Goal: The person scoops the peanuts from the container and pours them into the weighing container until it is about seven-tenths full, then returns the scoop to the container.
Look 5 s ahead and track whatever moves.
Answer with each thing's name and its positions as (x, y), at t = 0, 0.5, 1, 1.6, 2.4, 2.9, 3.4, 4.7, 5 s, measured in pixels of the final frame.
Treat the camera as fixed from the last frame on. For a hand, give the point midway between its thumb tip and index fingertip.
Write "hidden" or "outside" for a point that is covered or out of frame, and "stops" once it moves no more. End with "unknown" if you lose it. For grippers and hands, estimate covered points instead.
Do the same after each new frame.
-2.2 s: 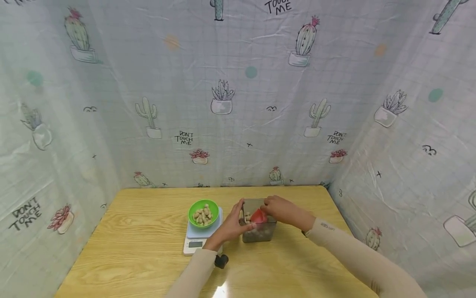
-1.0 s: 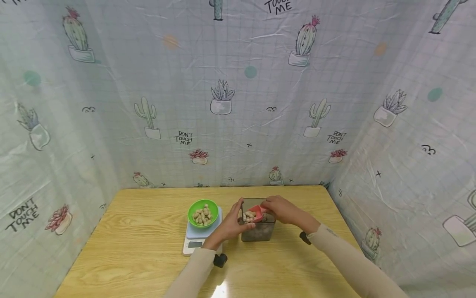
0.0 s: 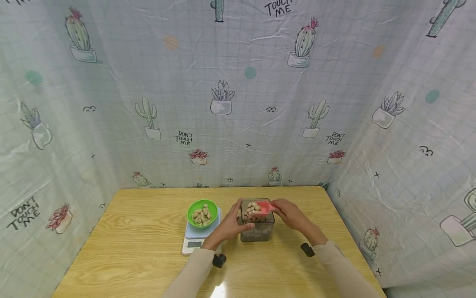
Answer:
pink plastic scoop: (261, 208) (265, 201) (262, 194) (248, 191) (221, 200) (216, 204) (214, 206) (225, 195) (234, 194)
left hand: (246, 211) (244, 206) (231, 198) (213, 196) (196, 209) (196, 214) unknown
right hand: (268, 209) (272, 203) (270, 196) (256, 194) (229, 199) (223, 203) (220, 204) (232, 194) (243, 194)

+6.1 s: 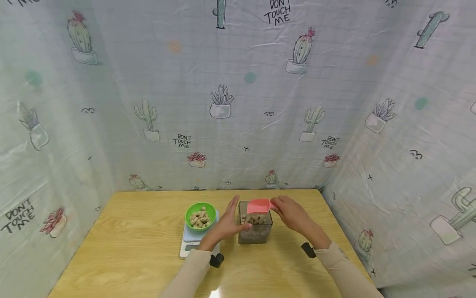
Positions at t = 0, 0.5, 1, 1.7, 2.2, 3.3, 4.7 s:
pink plastic scoop: (260, 206) (263, 209) (262, 210) (256, 213) (257, 216) (252, 219) (257, 213)
right hand: (269, 207) (273, 209) (270, 207) (261, 210) (262, 214) (257, 218) (265, 214)

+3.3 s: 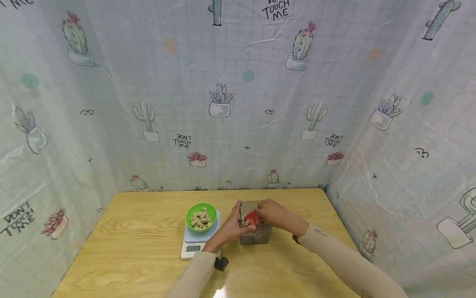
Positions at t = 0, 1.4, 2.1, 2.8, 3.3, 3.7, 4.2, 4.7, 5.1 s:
pink plastic scoop: (252, 218) (257, 212) (261, 202) (246, 195) (228, 199) (220, 201) (217, 206) (213, 207) (218, 201)
left hand: (246, 213) (246, 212) (241, 205) (215, 202) (197, 206) (194, 214) (194, 217) stops
right hand: (258, 217) (265, 213) (271, 204) (254, 197) (237, 200) (227, 201) (223, 205) (219, 203) (223, 200)

